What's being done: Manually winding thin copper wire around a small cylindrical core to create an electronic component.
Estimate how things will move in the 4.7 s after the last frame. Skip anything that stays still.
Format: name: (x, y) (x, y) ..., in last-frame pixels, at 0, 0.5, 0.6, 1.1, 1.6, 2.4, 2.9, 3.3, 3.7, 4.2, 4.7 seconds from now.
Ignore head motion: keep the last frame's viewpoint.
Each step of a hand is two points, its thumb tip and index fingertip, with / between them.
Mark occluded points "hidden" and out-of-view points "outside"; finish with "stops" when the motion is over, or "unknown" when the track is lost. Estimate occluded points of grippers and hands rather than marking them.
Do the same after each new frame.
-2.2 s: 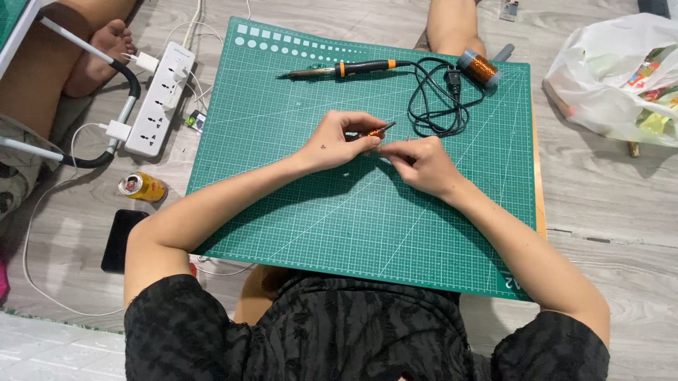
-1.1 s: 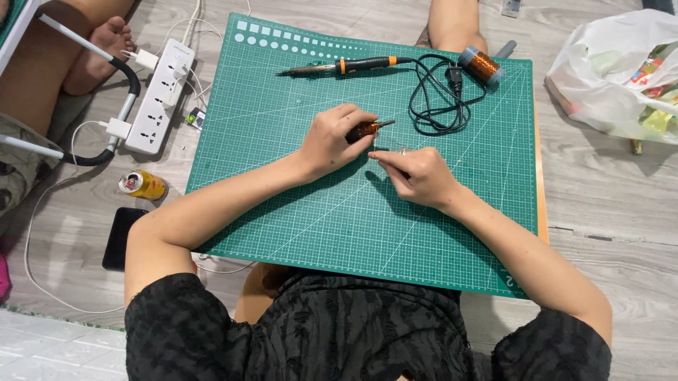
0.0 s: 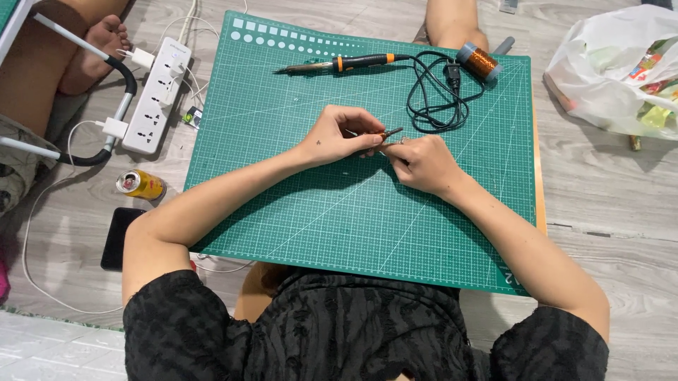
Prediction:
dark metal core with copper wire coil: (378, 135) (367, 132) (366, 127) (362, 114) (373, 148) (372, 138) (372, 144) (373, 148) (374, 151) (374, 152) (377, 139)
left hand: (379, 140)/(383, 130) (377, 132)/(379, 128) (377, 129)/(377, 122) (369, 114)/(372, 107) (383, 164)/(387, 142) (382, 144)/(382, 131) (385, 149)/(385, 135) (384, 155)/(383, 139) (380, 159)/(374, 144) (378, 160)/(368, 144) (384, 143)/(376, 135)
right hand: (393, 149)/(386, 156) (429, 119)/(413, 115) (430, 119)/(411, 118) (397, 147)/(377, 151) (413, 138)/(392, 142) (389, 146)/(387, 141) (389, 149)/(387, 147) (390, 151)/(385, 136) (386, 155)/(379, 143) (386, 156)/(378, 144) (390, 146)/(384, 132)

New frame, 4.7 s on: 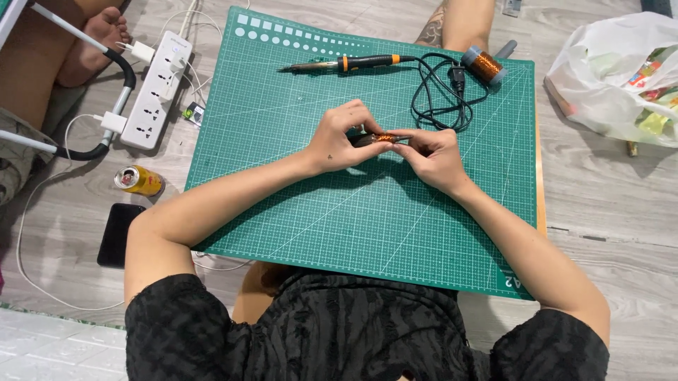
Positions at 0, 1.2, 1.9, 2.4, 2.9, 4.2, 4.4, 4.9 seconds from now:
dark metal core with copper wire coil: (381, 139) (386, 134) (389, 132) (387, 133) (387, 133) (388, 136) (388, 135) (391, 128)
left hand: (388, 143)/(380, 135) (394, 138)/(386, 130) (396, 138)/(387, 130) (394, 138)/(387, 130) (393, 137)/(386, 129) (390, 148)/(386, 128) (387, 143)/(388, 127) (391, 135)/(397, 117)
right hand: (393, 146)/(388, 132) (398, 141)/(394, 125) (397, 140)/(394, 123) (398, 139)/(395, 122) (397, 141)/(394, 123) (400, 144)/(397, 127) (400, 141)/(398, 125) (404, 133)/(398, 114)

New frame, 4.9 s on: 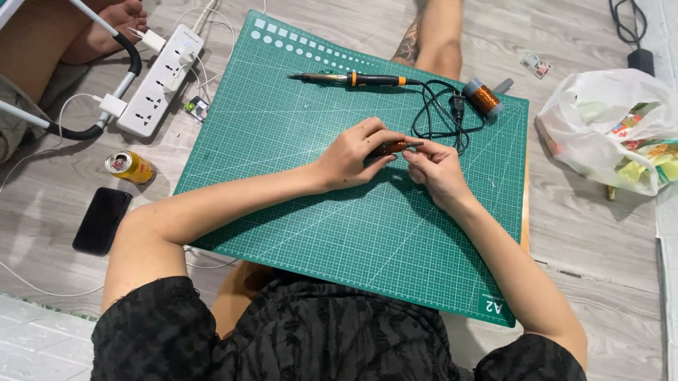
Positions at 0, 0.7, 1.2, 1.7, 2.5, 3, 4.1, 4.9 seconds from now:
right hand: (405, 153)/(402, 134) (407, 152)/(403, 130) (406, 158)/(401, 139) (411, 150)/(402, 134) (410, 151)/(399, 142) (404, 154)/(402, 142) (412, 150)/(410, 146) (402, 158)/(403, 159)

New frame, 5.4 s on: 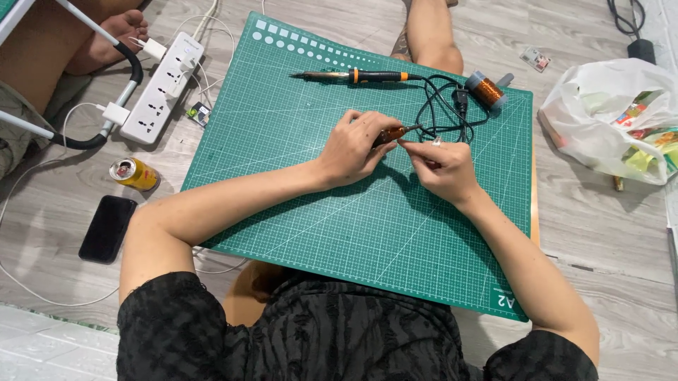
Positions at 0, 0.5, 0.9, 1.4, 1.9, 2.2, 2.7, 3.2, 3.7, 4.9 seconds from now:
dark metal core with copper wire coil: (392, 134) (406, 148) (404, 163) (397, 144) (394, 136) (398, 141) (404, 151) (404, 164) (401, 159) (396, 158)
left hand: (398, 142)/(403, 121) (404, 158)/(413, 146) (400, 168)/(407, 158) (396, 150)/(403, 134) (397, 143)/(403, 126) (399, 147)/(407, 130) (400, 157)/(413, 143) (399, 172)/(410, 157) (398, 167)/(413, 135) (402, 172)/(406, 149)
right hand: (413, 149)/(401, 147) (418, 143)/(412, 138) (420, 135)/(427, 142) (412, 152)/(407, 155) (424, 147)/(403, 146) (418, 147)/(406, 150) (419, 151)/(408, 146) (419, 142)/(422, 142) (418, 145)/(426, 152) (414, 143)/(423, 151)

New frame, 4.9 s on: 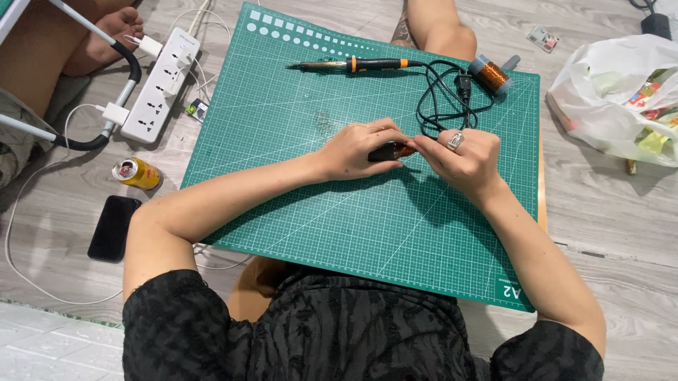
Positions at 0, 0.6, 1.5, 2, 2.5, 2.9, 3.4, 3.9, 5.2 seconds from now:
dark metal core with copper wire coil: (397, 150) (399, 150) (403, 167) (399, 155) (405, 187) (407, 209) (407, 214) (400, 146) (398, 145)
left hand: (403, 164)/(407, 140) (402, 160)/(408, 143) (399, 172)/(410, 161) (401, 162)/(408, 148) (401, 188)/(413, 183) (390, 202)/(407, 203) (392, 207)/(406, 208) (398, 153)/(405, 140) (400, 150)/(397, 144)
right hand: (415, 134)/(425, 141) (422, 126)/(426, 125) (424, 131)/(422, 128) (418, 152)/(413, 141) (443, 120)/(439, 117) (467, 106)/(491, 64) (490, 103)/(516, 67) (464, 108)/(478, 69) (422, 136)/(413, 137)

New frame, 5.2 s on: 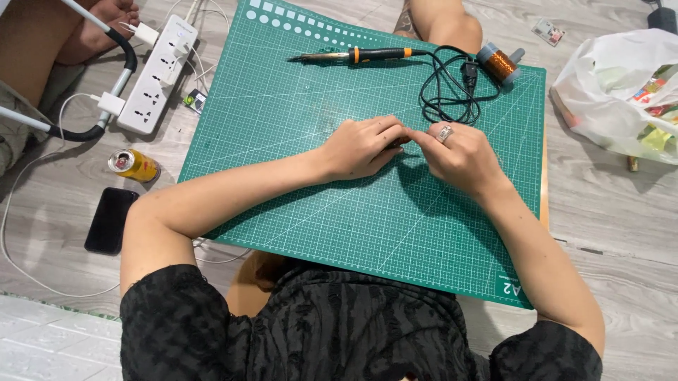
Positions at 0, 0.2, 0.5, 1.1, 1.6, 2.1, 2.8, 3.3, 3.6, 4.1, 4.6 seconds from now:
dark metal core with copper wire coil: (400, 140) (400, 137) (400, 135) (398, 127) (398, 130) (401, 142) (399, 159) (395, 147) (399, 137) (396, 116) (400, 144)
left hand: (402, 144)/(400, 139) (401, 143)/(399, 136) (403, 141)/(403, 131) (401, 133)/(404, 118) (402, 136)/(405, 122) (403, 146)/(409, 134) (403, 167)/(411, 151) (401, 155)/(412, 133) (403, 144)/(407, 128) (396, 121)/(401, 109) (401, 150)/(407, 137)
right hand: (426, 130)/(417, 132) (428, 132)/(417, 134) (426, 131)/(414, 132) (426, 136)/(413, 139) (431, 133)/(416, 138) (424, 133)/(418, 140) (419, 132)/(417, 132) (417, 135)/(420, 145) (420, 133)/(421, 140) (426, 134)/(418, 137) (421, 144)/(409, 139)

